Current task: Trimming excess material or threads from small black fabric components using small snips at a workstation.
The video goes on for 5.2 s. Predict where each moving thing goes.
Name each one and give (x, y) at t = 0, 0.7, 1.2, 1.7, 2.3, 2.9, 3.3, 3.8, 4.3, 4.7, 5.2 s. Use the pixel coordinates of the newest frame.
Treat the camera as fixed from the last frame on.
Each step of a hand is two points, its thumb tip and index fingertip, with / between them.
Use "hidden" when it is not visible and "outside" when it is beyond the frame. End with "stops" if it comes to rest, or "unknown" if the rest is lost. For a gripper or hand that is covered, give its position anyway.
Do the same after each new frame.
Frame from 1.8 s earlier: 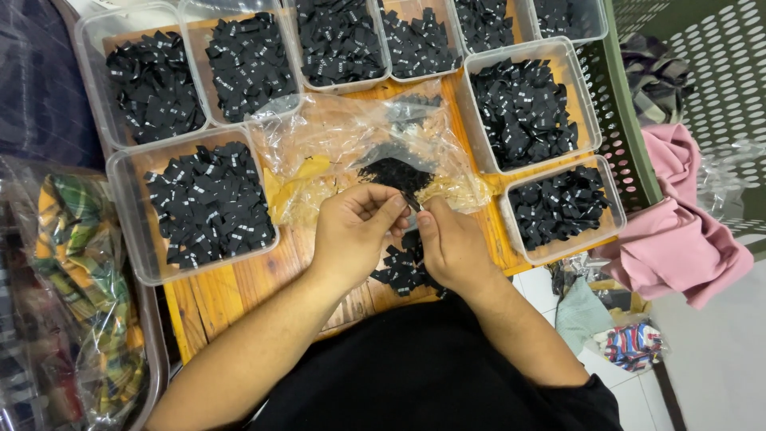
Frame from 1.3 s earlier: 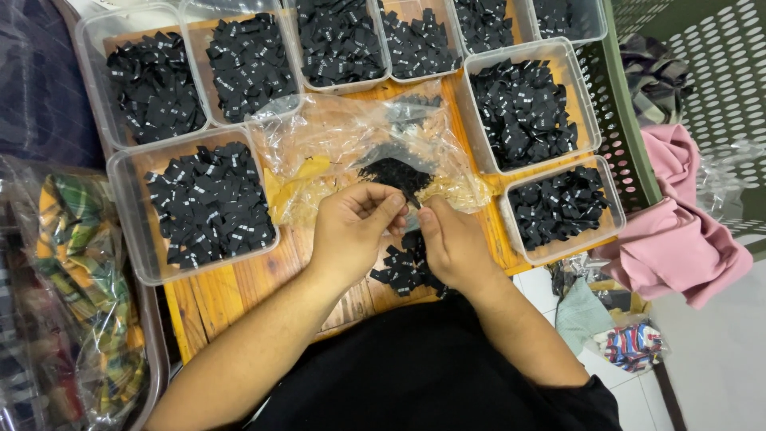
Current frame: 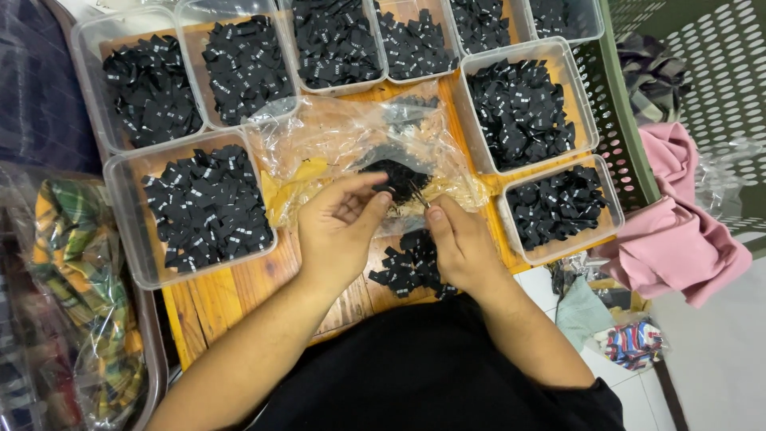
small black fabric label: (388, 190) (393, 197) (394, 198) (396, 200) (398, 201) (400, 204) stops
left hand: (384, 196)/(382, 172) (391, 202)/(387, 192) (384, 200)/(371, 170) (389, 203)/(372, 171) (391, 202)/(377, 176) (393, 206)/(381, 175) (394, 209)/(384, 176) (396, 211)/(391, 179) stops
right hand: (438, 207)/(426, 227) (431, 210)/(419, 229) (428, 216)/(419, 230) (424, 218)/(416, 230) (425, 217)/(419, 229) (429, 218)/(424, 232) (426, 221)/(423, 229) (425, 222)/(422, 229) (432, 218)/(424, 230) (426, 221)/(424, 229) (422, 224)/(425, 229)

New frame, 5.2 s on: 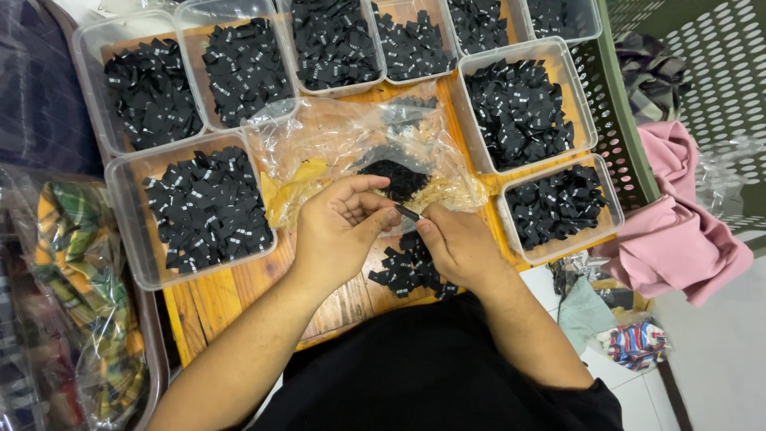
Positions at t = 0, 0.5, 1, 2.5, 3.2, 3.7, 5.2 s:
left hand: (394, 212)/(387, 182) (393, 209)/(396, 185) (385, 210)/(397, 189) (391, 207)/(391, 193) (392, 207)/(397, 203) stops
right hand: (421, 223)/(424, 229) (436, 214)/(428, 228) (438, 213)/(426, 228) (437, 218)/(426, 230) (423, 222)/(417, 229) (424, 218)/(416, 229) (416, 217)/(421, 233)

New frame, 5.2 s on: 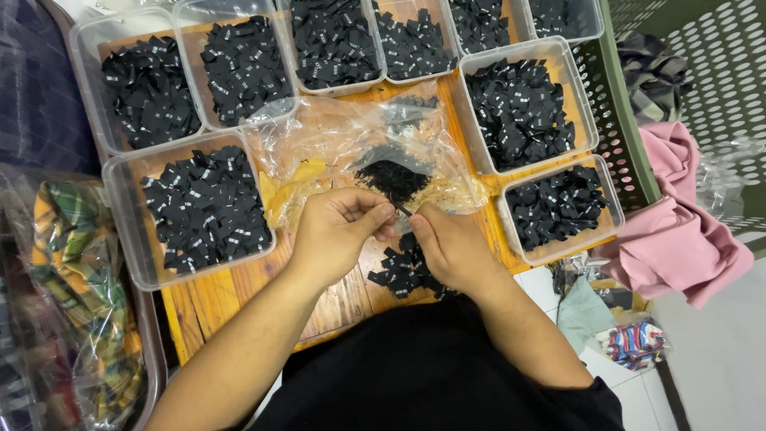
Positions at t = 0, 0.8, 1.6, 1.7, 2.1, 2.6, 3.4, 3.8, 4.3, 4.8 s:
pink-handled thread snips: (412, 217) (413, 217) (416, 219) (416, 219) (423, 214) (427, 214) (447, 213) (437, 214) (450, 217) (468, 217)
small black fabric label: (395, 206) (393, 204) (396, 208) (396, 207) (396, 207) (396, 206) (336, 204) (239, 208) hidden hidden
left hand: (389, 208)/(393, 205) (389, 209)/(394, 204) (388, 211)/(393, 207) (390, 212)/(395, 207) (391, 212)/(398, 207) (385, 210)/(394, 201) (332, 214)/(334, 193) (215, 218)/(230, 198) (209, 221)/(217, 207) (362, 270)/(367, 265)
right hand: (416, 218)/(420, 234) (419, 218)/(417, 232) (425, 218)/(420, 238) (423, 220)/(419, 237) (429, 214)/(424, 232) (436, 211)/(426, 238) (429, 224)/(432, 209) (429, 223)/(418, 216) (440, 219)/(427, 210) (454, 219)/(449, 237)

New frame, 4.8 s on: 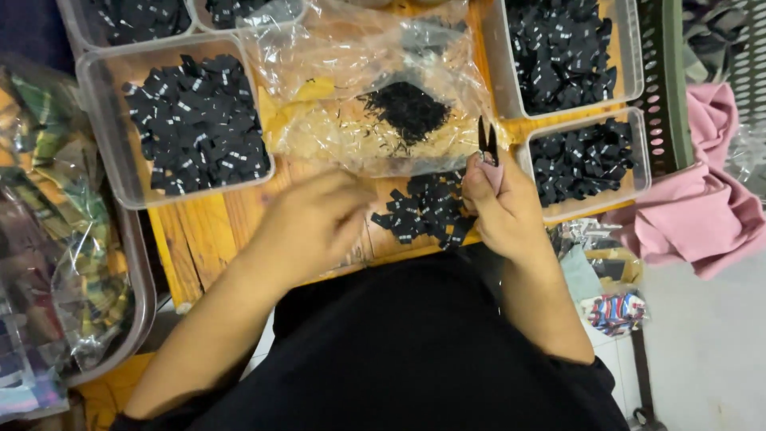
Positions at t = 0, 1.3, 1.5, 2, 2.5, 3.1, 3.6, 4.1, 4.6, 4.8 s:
pink-handled thread snips: (490, 163) (457, 171) (443, 175) (428, 175) (426, 177) (425, 173) (424, 172) (419, 170) stops
left hand: (367, 211)/(373, 206) (408, 160)/(417, 155) (404, 155)/(415, 143) (401, 152)/(409, 146) (406, 153)/(408, 152) (403, 150)/(408, 151) (407, 152)/(411, 156) (406, 151)/(410, 154) (401, 146)/(406, 147) (399, 147)/(407, 147)
right hand: (474, 164)/(465, 184) (464, 174)/(445, 191) (450, 179)/(432, 188) (435, 176)/(423, 189) (435, 173)/(422, 194) (433, 171)/(420, 192) (435, 167)/(419, 191) (431, 170)/(420, 190) (429, 167)/(420, 191) (428, 164)/(419, 190)

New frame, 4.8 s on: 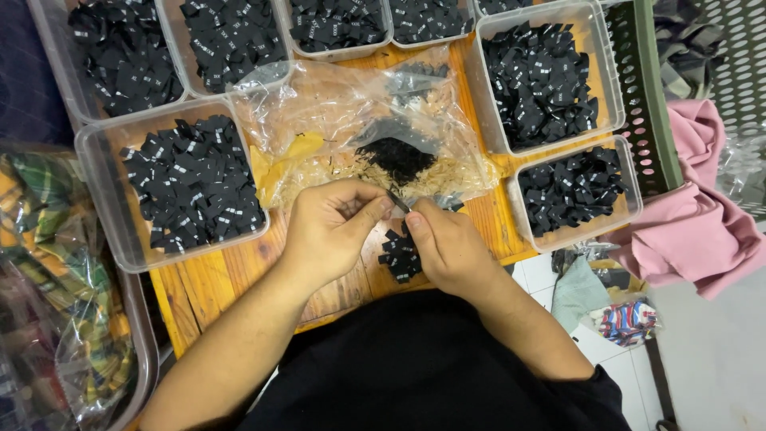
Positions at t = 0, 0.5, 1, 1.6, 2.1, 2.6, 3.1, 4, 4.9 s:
pink-handled thread snips: (407, 211) (412, 205) (422, 202) (422, 202) (419, 206) (415, 211) stops
left hand: (388, 196)/(395, 196) (384, 194)/(392, 190) (382, 198)/(384, 188) (381, 199)/(389, 188) (380, 197)/(374, 182) (382, 198)/(380, 183) (387, 205)/(370, 166) stops
right hand: (417, 210)/(411, 233) (421, 207)/(415, 230) (434, 202)/(426, 237) (437, 201)/(427, 234) (434, 205)/(421, 235) (422, 211)/(413, 230) stops

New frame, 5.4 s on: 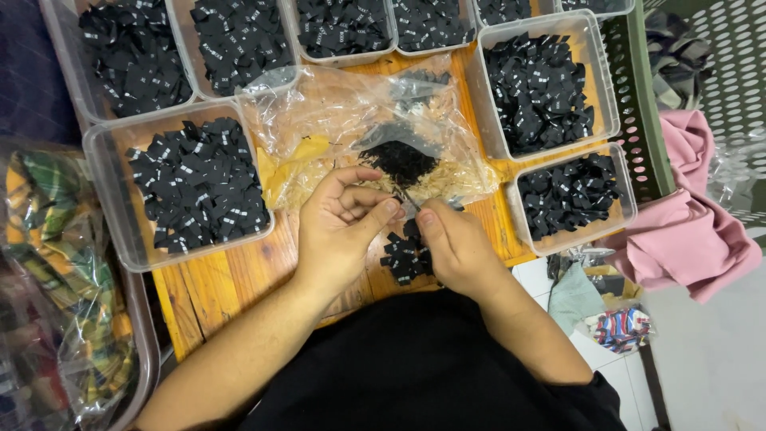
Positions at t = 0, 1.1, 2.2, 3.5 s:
pink-handled thread snips: (418, 208) (433, 208) (446, 208) (442, 207)
left hand: (394, 203)/(377, 175) (243, 204)/(237, 196) (397, 247)/(403, 241) (394, 218)/(400, 208)
right hand: (428, 208)/(420, 234) (444, 210)/(431, 238) (459, 208)/(443, 233) (448, 211)/(443, 231)

